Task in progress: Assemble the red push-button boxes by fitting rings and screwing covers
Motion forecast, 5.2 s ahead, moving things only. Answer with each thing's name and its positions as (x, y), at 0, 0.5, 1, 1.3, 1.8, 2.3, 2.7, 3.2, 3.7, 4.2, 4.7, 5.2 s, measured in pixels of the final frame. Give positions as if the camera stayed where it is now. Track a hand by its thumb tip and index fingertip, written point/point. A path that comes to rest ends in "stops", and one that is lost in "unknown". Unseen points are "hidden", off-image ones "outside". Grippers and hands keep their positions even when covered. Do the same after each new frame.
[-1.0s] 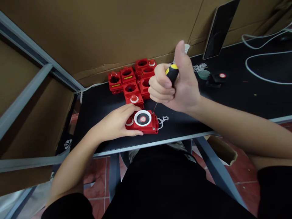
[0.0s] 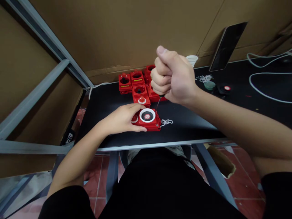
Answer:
black and yellow screwdriver: (163, 92) (160, 86) (158, 92) (159, 95) (160, 93) (156, 87) (159, 90) (156, 85) (158, 86) (163, 90) (157, 86) (160, 85)
right hand: (151, 41)/(173, 74) (144, 66)/(161, 85) (145, 40)/(168, 80) (149, 64)/(168, 82) (143, 52)/(170, 76) (135, 52)/(152, 77) (145, 60)/(167, 84) (147, 39)/(153, 72) (151, 29)/(162, 78) (153, 41)/(176, 70) (138, 36)/(150, 75) (166, 9)/(161, 81)

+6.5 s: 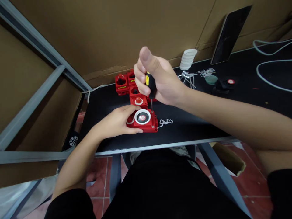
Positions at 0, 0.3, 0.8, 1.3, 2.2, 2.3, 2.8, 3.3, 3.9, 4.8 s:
black and yellow screwdriver: (151, 88) (152, 88) (154, 88) (154, 87) (157, 86) (157, 86) (156, 86) (157, 85) stops
right hand: (133, 39)/(145, 77) (143, 18)/(144, 79) (140, 47)/(148, 79) (162, 15)/(150, 76) (176, 36)/(151, 83) (178, 29)/(151, 82) (162, 38)/(150, 84) (162, 41)/(153, 81) (158, 62)/(155, 81) (171, 35)/(154, 86)

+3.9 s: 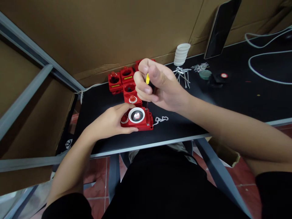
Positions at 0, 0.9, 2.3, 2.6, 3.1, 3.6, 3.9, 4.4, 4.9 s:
right hand: (144, 55)/(146, 77) (158, 26)/(145, 83) (147, 41)/(142, 80) (157, 34)/(144, 86) (162, 24)/(143, 85) (165, 25)/(144, 82) (175, 21)/(145, 82) (161, 23)/(146, 81) (146, 40)/(146, 80)

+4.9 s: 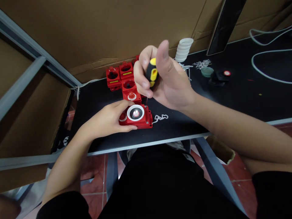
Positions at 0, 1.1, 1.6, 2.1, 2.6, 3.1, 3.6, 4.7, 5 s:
black and yellow screwdriver: (151, 77) (154, 105) (154, 105) (167, 74) (164, 75) (164, 76) (164, 78) (164, 79) (154, 79)
right hand: (150, 23)/(147, 75) (148, 109)/(145, 106) (149, 110)/(144, 107) (161, 67)/(156, 68) (160, 68)/(153, 68) (163, 70)/(152, 68) (165, 77)/(152, 72) (163, 80)/(150, 73) (156, 78)/(149, 56)

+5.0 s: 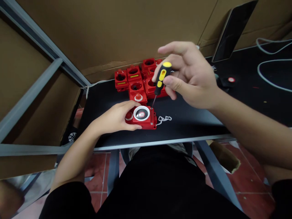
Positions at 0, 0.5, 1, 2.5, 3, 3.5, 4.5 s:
black and yellow screwdriver: (161, 82) (157, 84) (162, 79) (162, 82) (159, 81) (181, 69) (156, 102)
right hand: (162, 81)/(157, 61) (146, 79)/(152, 72) (163, 71)/(161, 66) (160, 90)/(162, 75) (158, 82)/(157, 68) (172, 68)/(167, 59) (152, 110)/(152, 109)

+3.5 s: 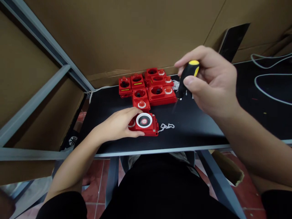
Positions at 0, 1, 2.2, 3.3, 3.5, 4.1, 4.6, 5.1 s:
black and yellow screwdriver: (186, 80) (159, 109) (234, 56) (179, 94) (175, 99) (172, 98) (169, 101) (171, 100)
left hand: (145, 134)/(145, 116) (144, 135)/(143, 119) (133, 134)/(141, 112) (134, 146)/(146, 112) (134, 146)/(146, 113) stops
right hand: (178, 80)/(173, 71) (155, 117)/(156, 116) (225, 55)/(226, 53) (172, 48)/(182, 95) (171, 53)/(178, 102) (177, 59)/(176, 103) (177, 64)/(171, 104) (163, 73)/(172, 105)

